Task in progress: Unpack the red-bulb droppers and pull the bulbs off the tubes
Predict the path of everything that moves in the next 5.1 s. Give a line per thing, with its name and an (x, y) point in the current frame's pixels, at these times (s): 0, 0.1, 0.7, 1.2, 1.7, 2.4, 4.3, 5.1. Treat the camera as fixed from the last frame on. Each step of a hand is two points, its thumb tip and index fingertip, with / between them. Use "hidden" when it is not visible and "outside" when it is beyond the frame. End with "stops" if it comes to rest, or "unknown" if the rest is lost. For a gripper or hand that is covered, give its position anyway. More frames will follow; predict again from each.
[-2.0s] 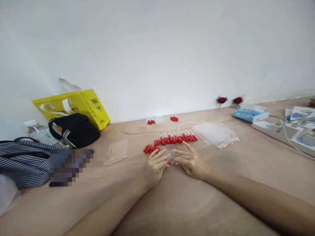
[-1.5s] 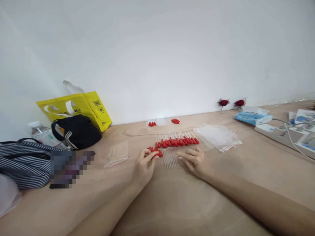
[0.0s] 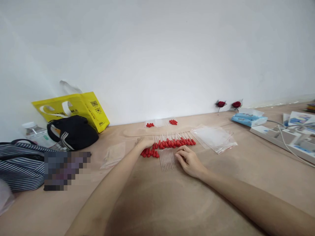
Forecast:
red rubber bulb: (154, 146) (154, 146) (151, 149) (163, 165) (166, 167) (149, 155) hidden hidden
clear dropper tube: (153, 140) (154, 140) (154, 141) (172, 164) (173, 166) (178, 155) (176, 159) hidden
red rubber bulb: hidden hidden hidden (157, 146) (157, 146) (157, 146) (155, 143) (154, 154)
right hand: (178, 155)/(177, 161) (177, 155)/(177, 161) (180, 155)/(179, 144) (173, 165)/(171, 165) (175, 165)/(174, 167) (183, 156)/(180, 156) (181, 155)/(179, 155) (180, 156)/(178, 152)

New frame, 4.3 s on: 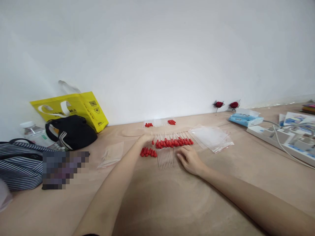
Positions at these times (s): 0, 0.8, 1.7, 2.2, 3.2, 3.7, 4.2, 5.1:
red rubber bulb: (153, 142) (152, 154) (163, 166) (165, 169) (133, 155) (136, 153) hidden hidden
clear dropper tube: (154, 136) (152, 143) (171, 164) (172, 168) (174, 157) (172, 158) hidden hidden
red rubber bulb: hidden hidden hidden hidden (157, 144) (157, 144) (157, 145) (162, 167)
clear dropper tube: hidden hidden hidden hidden (156, 138) (156, 138) (156, 138) (170, 166)
left hand: (156, 132)/(155, 133) (154, 156)/(151, 153) (165, 168)/(166, 164) (164, 168)/(164, 170) (136, 156)/(137, 155) (141, 150)/(141, 149) (160, 142)/(156, 146) (161, 169)/(158, 172)
right hand: (179, 155)/(176, 155) (177, 156)/(175, 152) (172, 165)/(169, 164) (172, 167)/(170, 168) (177, 159)/(176, 159) (175, 170)/(172, 160) (177, 169)/(171, 158) (173, 169)/(169, 164)

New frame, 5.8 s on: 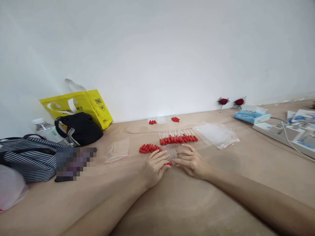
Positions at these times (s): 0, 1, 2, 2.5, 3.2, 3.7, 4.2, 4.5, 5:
red rubber bulb: (169, 164) (161, 161) (142, 149) hidden hidden hidden hidden hidden hidden
clear dropper tube: (176, 163) (180, 154) (180, 153) (182, 154) hidden hidden hidden hidden hidden
red rubber bulb: hidden hidden (161, 142) (161, 142) (154, 144) (166, 161) (168, 161) (169, 165) (170, 165)
clear dropper tube: hidden hidden (160, 135) (160, 135) (166, 146) (173, 159) (175, 161) (175, 164) (176, 164)
left hand: (169, 165)/(171, 164) (158, 161)/(161, 159) (142, 145)/(141, 144) (159, 138)/(157, 140) (156, 138)/(156, 142) (169, 162)/(166, 163) (169, 163)/(171, 159) (168, 165)/(170, 166) (169, 166)/(170, 168)
right hand: (178, 165)/(171, 162) (187, 155)/(180, 151) (181, 154)/(180, 153) (185, 149)/(186, 153) (185, 149)/(183, 144) (178, 164)/(173, 156) (177, 163)/(173, 159) (178, 163)/(173, 163) (178, 164)/(174, 163)

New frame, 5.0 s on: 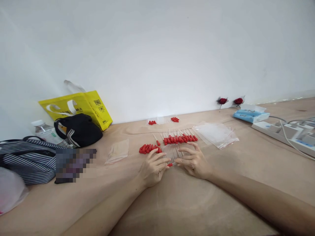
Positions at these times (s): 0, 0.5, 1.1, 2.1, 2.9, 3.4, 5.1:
red rubber bulb: (170, 165) (151, 154) (139, 148) hidden hidden hidden hidden
clear dropper tube: (176, 164) (183, 152) (183, 153) (186, 153) hidden hidden hidden
red rubber bulb: (158, 143) (158, 143) (158, 143) (157, 140) (167, 163) (168, 164) (140, 144)
clear dropper tube: (156, 137) (156, 137) (156, 137) (156, 134) (175, 162) (176, 164) (185, 152)
left hand: (169, 166)/(170, 168) (149, 156)/(152, 152) (138, 146)/(135, 144) (160, 136)/(159, 137) (171, 164)/(171, 163) (169, 165)/(170, 166) (146, 144)/(144, 142)
right hand: (178, 164)/(174, 163) (188, 153)/(182, 150) (186, 151)/(184, 154) (192, 143)/(190, 146) (175, 164)/(174, 164) (179, 164)/(177, 164) (188, 148)/(185, 149)

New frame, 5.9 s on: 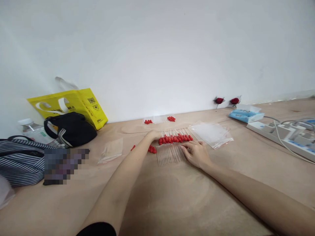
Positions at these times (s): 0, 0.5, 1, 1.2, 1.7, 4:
red rubber bulb: (160, 142) (154, 151) (160, 167) (162, 164) (163, 168) hidden
clear dropper tube: (159, 134) (165, 145) (169, 164) (170, 163) (170, 167) (183, 152)
left hand: (163, 133)/(161, 132) (158, 150)/(158, 151) (167, 168)/(165, 163) (165, 167)/(166, 160) (162, 167)/(162, 168) unknown
right hand: (182, 146)/(181, 148) (183, 148)/(181, 139) (171, 165)/(169, 164) (173, 163)/(170, 162) (177, 164)/(171, 164) (189, 145)/(186, 146)

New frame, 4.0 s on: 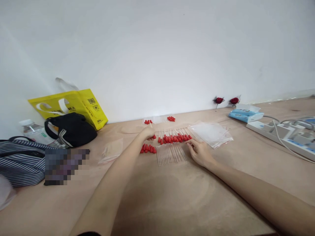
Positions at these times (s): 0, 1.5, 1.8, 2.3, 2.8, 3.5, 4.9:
red rubber bulb: hidden (162, 168) (146, 155) (127, 148) (129, 153) stops
clear dropper tube: hidden (170, 167) (183, 147) (184, 151) (184, 153) (184, 153) hidden
red-bulb dropper: hidden (141, 134) (141, 134) (141, 134) (141, 134) (141, 134) (164, 166)
right hand: (189, 145)/(186, 146) (178, 163)/(175, 164) (189, 151)/(183, 149) (188, 149)/(186, 149) (184, 150)/(184, 153) (187, 147)/(183, 147) (172, 165)/(170, 163)

